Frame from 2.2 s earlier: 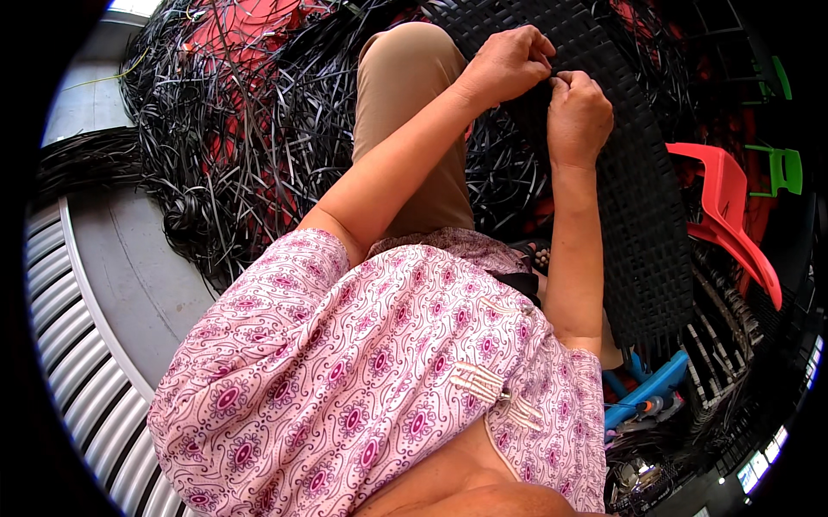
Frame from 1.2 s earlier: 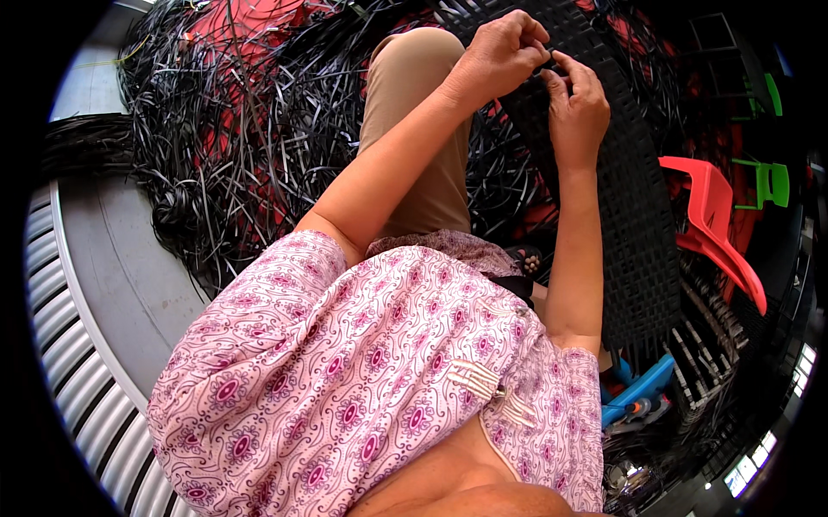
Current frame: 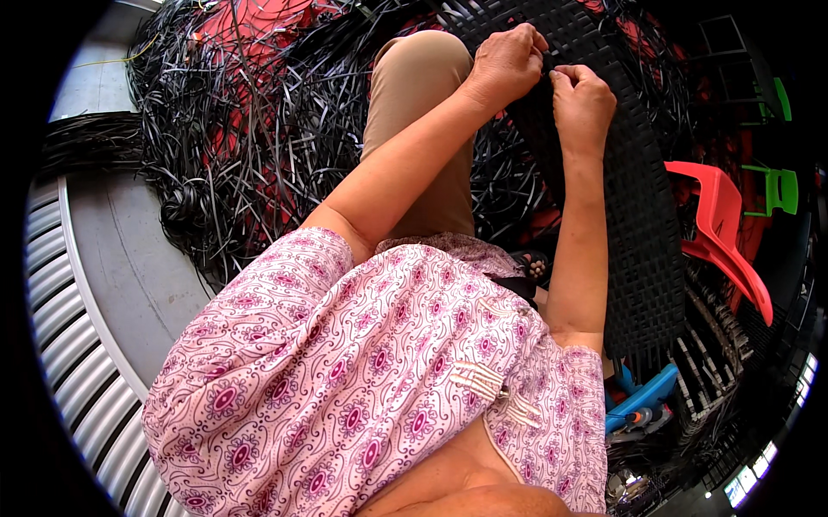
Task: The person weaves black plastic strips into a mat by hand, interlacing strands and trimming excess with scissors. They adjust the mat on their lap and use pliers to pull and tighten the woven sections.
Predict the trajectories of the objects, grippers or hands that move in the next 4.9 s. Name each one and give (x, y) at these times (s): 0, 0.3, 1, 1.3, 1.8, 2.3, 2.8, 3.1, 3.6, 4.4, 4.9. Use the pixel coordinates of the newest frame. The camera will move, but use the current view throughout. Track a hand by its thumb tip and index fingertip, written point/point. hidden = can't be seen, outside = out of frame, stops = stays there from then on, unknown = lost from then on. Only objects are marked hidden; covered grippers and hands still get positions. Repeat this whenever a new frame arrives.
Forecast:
black woven mat: (621, 145) (621, 144) (621, 197) (604, 187) (610, 190) (618, 195) (631, 212) (627, 206) (632, 211) (639, 205) (621, 150)
black plastic strip: (547, 65) (549, 66) (534, 51) (527, 46) outside outside outside hidden hidden (513, 27) (513, 86)
left hand: (536, 52)/(537, 46) (537, 52)/(536, 46) (541, 52)/(536, 42) (519, 33)/(517, 22) (489, 10)/(479, 1) outside outside outside outside (471, 2)/(460, 2) (489, 56)/(466, 52)
right hand: (558, 70)/(559, 70) (558, 73)/(561, 72) (555, 72)/(550, 75) (531, 69)/(540, 69) (633, 248)/(647, 248) (634, 248)/(649, 249) (633, 247)/(649, 249) (633, 243)/(647, 242) (633, 244)/(648, 247) (585, 118)/(607, 98) (504, 92)/(513, 76)

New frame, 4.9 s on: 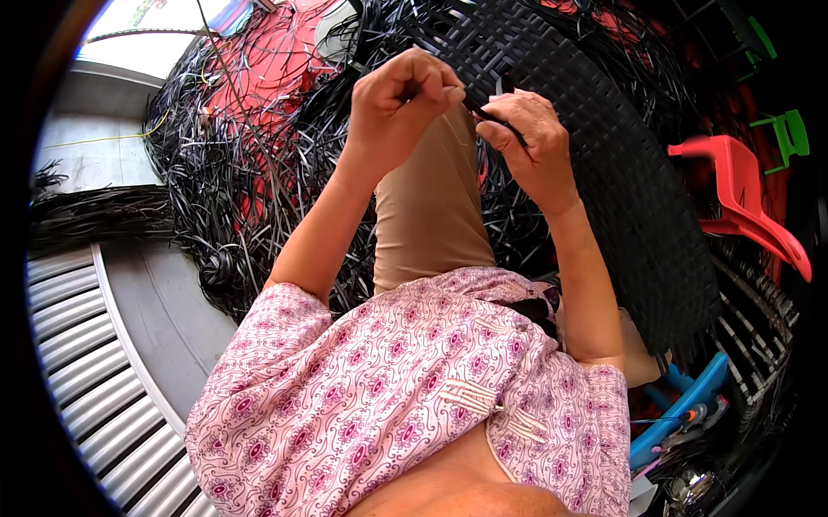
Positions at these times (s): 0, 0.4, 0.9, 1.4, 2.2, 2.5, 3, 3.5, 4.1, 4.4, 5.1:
black woven mat: (605, 149) (630, 188) (606, 192) (662, 171) (660, 230) (654, 227) (672, 238) stops
black plastic strip: (486, 116) (532, 105) (581, 95) (619, 90) (612, 166) stops
left hand: (455, 94)/(433, 97) (493, 34)/(478, 34) (414, 29)/(423, 14) (464, 32)/(456, 33) (456, 106)/(435, 74) (447, 85)/(427, 55) (544, 127)/(546, 96) (545, 164)/(545, 126) (544, 166)/(551, 133) stops
right hand: (481, 124)/(487, 105) (512, 107)/(509, 96) (496, 92)/(493, 92) (621, 114)/(606, 110) (611, 190)/(598, 185) (606, 189)/(593, 184) (606, 183)/(592, 180) (610, 182)/(595, 179) stops

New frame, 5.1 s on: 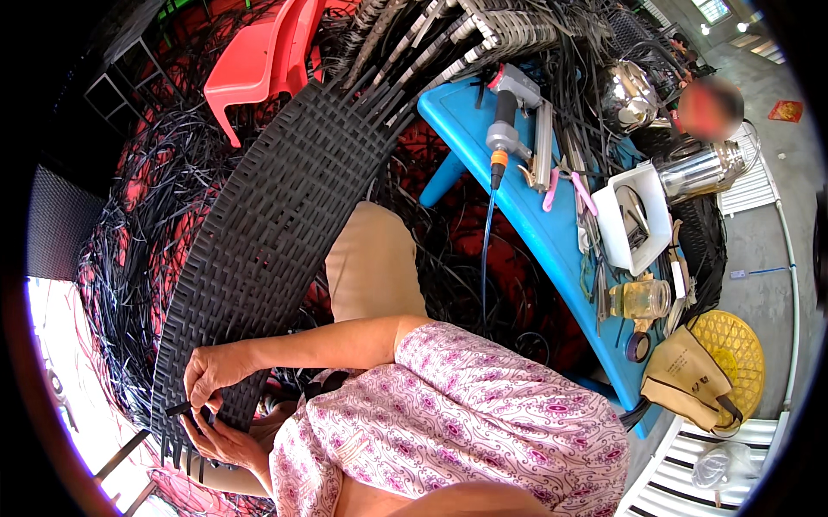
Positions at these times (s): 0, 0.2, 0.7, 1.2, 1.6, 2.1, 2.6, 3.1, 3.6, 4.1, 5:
black woven mat: (255, 233) (256, 233) (257, 234) (255, 238) (251, 243) (248, 247) (253, 256) (261, 266) (255, 270) (249, 251) (243, 252)
left hand: (210, 422)/(189, 409) (210, 422)/(190, 409) (210, 422)/(190, 410) (212, 419)/(190, 407) (212, 419)/(191, 405) (212, 418)/(191, 405) (214, 421)/(193, 409) (215, 425)/(196, 411) (229, 418)/(196, 423) (224, 409)/(192, 410) (224, 409)/(190, 414)

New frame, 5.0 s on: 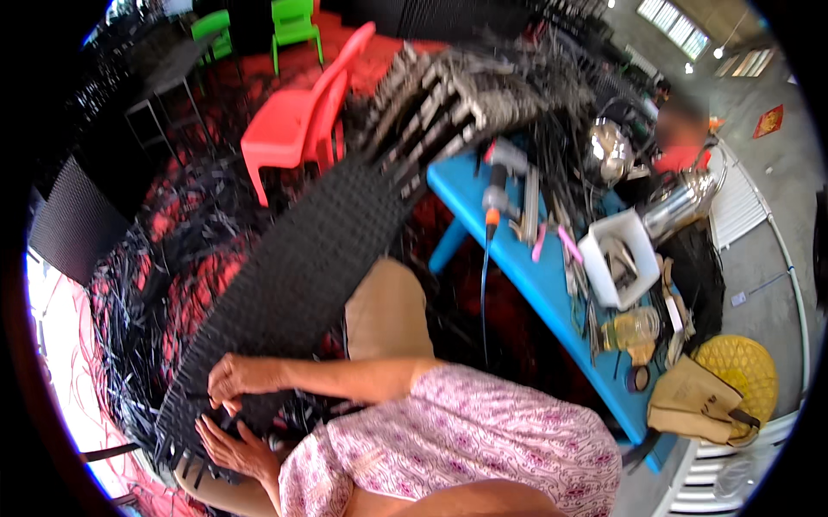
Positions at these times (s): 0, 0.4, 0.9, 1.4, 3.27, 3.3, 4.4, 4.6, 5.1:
black woven mat: (278, 284) (291, 268) (289, 280) (286, 291) (260, 339) (265, 322) (265, 324) (248, 353) (262, 349)
left hand: (236, 421)/(201, 418) (232, 420)/(196, 419) (234, 423)/(203, 418) (236, 422)/(205, 416) (212, 468)/(205, 454) (213, 462)/(209, 448) (209, 450)/(209, 441) (207, 454)/(208, 447) (218, 431)/(212, 433)
right hand: (214, 398)/(220, 407) (212, 402)/(213, 408) (215, 400)/(218, 407) (217, 399)/(220, 406) (229, 457)/(227, 457) (228, 454)/(226, 455) (232, 452)/(233, 444) (229, 423)/(233, 421) (226, 413)/(230, 413)

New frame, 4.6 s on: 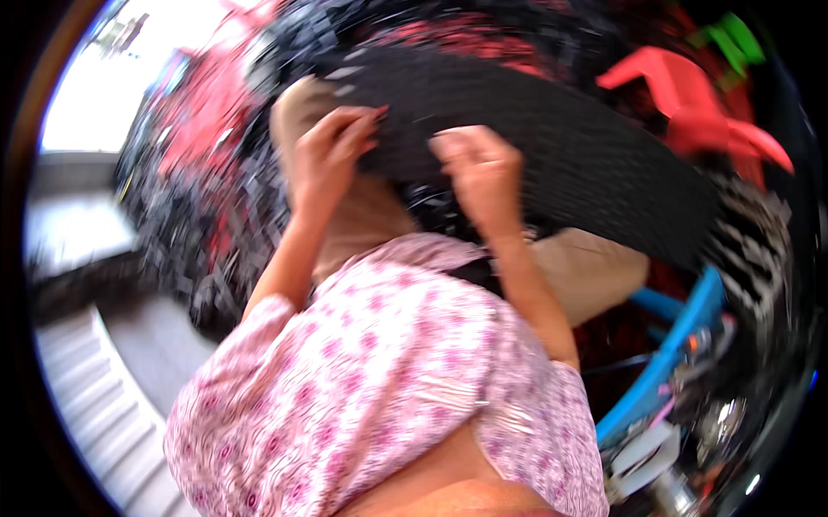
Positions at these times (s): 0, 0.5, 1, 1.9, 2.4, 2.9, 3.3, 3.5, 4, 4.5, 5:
black woven mat: (550, 142) (554, 156) (581, 140) stops
left hand: (363, 119)/(370, 116) (400, 122)/(386, 115) (366, 112)/(352, 111) (352, 114)/(342, 109) stops
right hand: (443, 139)/(443, 141) (446, 128)/(445, 133) (410, 138)/(412, 138) (406, 146)/(406, 144) stops

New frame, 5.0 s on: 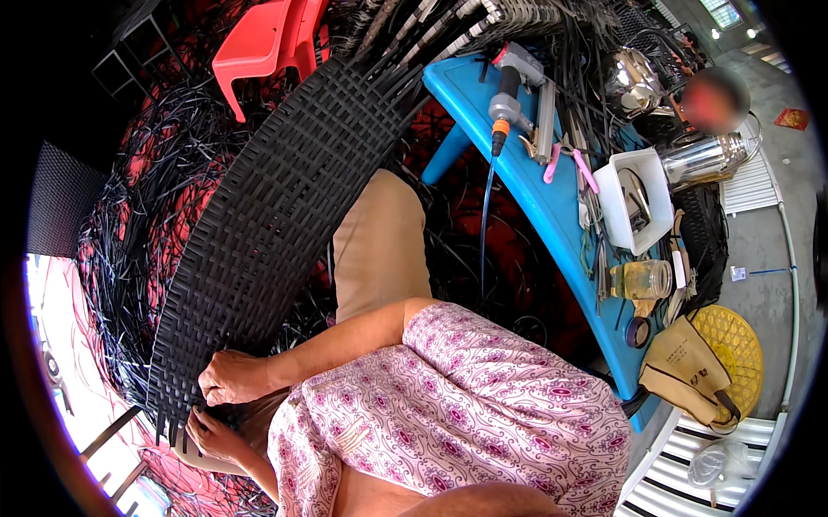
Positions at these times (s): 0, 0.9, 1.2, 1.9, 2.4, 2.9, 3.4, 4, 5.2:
black woven mat: (256, 209) (254, 209) (250, 211) (221, 331) (216, 332) (216, 331) (215, 334) (196, 394) (210, 347)
black plastic strip: hidden hidden hidden (209, 394) (207, 394) (207, 393) (205, 397) (192, 457) (199, 416)
left hand: (194, 410)/(190, 408) (194, 410)/(192, 408) (197, 409)/(191, 405) (200, 401)/(200, 399) (201, 403)/(203, 400) (200, 402)/(202, 399) (202, 405)/(201, 402) (191, 469)/(189, 468) (198, 422)/(193, 421)
right hand: (212, 402)/(215, 398) (214, 400)/(214, 396) (212, 400)/(215, 394) (206, 395)/(211, 389) (207, 392)/(214, 385) (207, 391)/(210, 382) (205, 395)/(204, 384) (193, 443)/(181, 443) (200, 412)/(196, 406)

